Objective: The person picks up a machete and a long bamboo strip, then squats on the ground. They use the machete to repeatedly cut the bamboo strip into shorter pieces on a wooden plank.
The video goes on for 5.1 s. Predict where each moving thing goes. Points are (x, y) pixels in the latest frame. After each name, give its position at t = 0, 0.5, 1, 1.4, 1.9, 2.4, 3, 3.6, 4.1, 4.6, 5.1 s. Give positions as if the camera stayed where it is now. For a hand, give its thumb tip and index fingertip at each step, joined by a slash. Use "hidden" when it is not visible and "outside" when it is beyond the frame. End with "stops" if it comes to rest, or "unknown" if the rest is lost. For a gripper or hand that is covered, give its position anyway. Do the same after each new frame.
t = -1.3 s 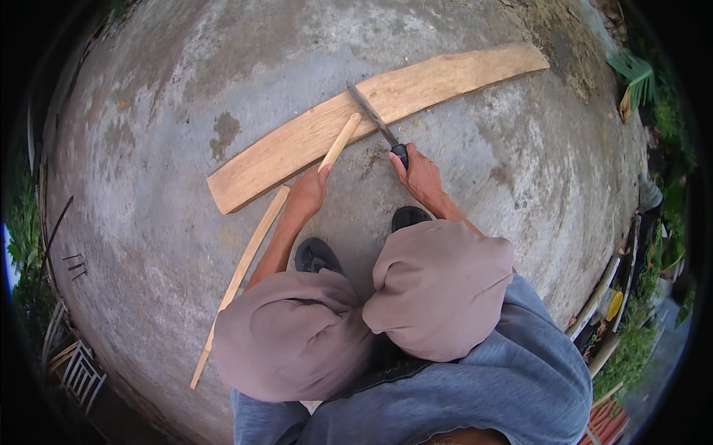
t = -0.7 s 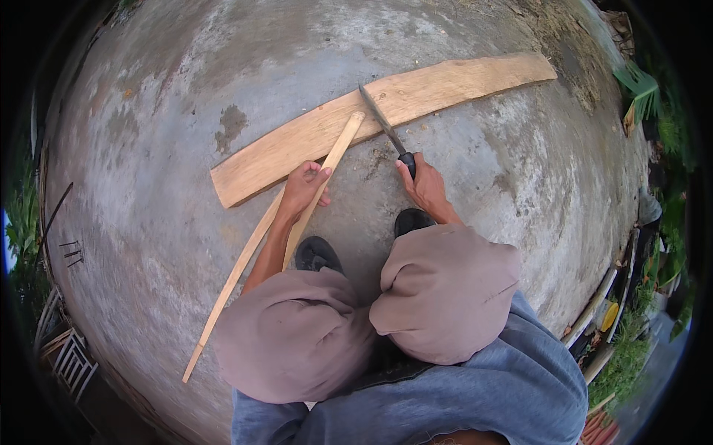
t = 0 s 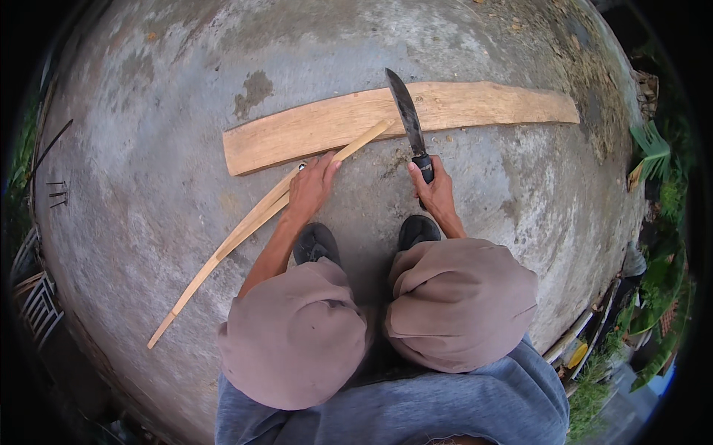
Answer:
machete with black handle: (416, 138) (405, 127) (404, 133) (410, 120) (408, 125) (420, 132) stops
pale bamboo strip: (306, 181) (297, 185) (295, 192) (296, 186) (299, 181) (298, 152) (358, 109) (362, 100) (355, 98) (353, 104) (371, 93)
left hand: (336, 163)/(329, 155) (345, 163)/(330, 162) (347, 167)/(331, 160) (341, 164)/(326, 162) (340, 166)/(325, 160) (345, 180)/(354, 156) (338, 183)/(335, 167) (333, 197)/(332, 190) (332, 197)/(333, 194) (339, 193)/(341, 191) (344, 191)/(345, 189)
right hand: (410, 164)/(418, 170) (406, 157)/(417, 158) (407, 163)/(418, 162) (403, 155)/(413, 156) (403, 156)/(415, 155) (381, 168)/(387, 167) (368, 170)/(379, 188) (367, 181)/(381, 190) (368, 180)/(373, 193) (375, 186)/(376, 197) (379, 178)/(381, 195)

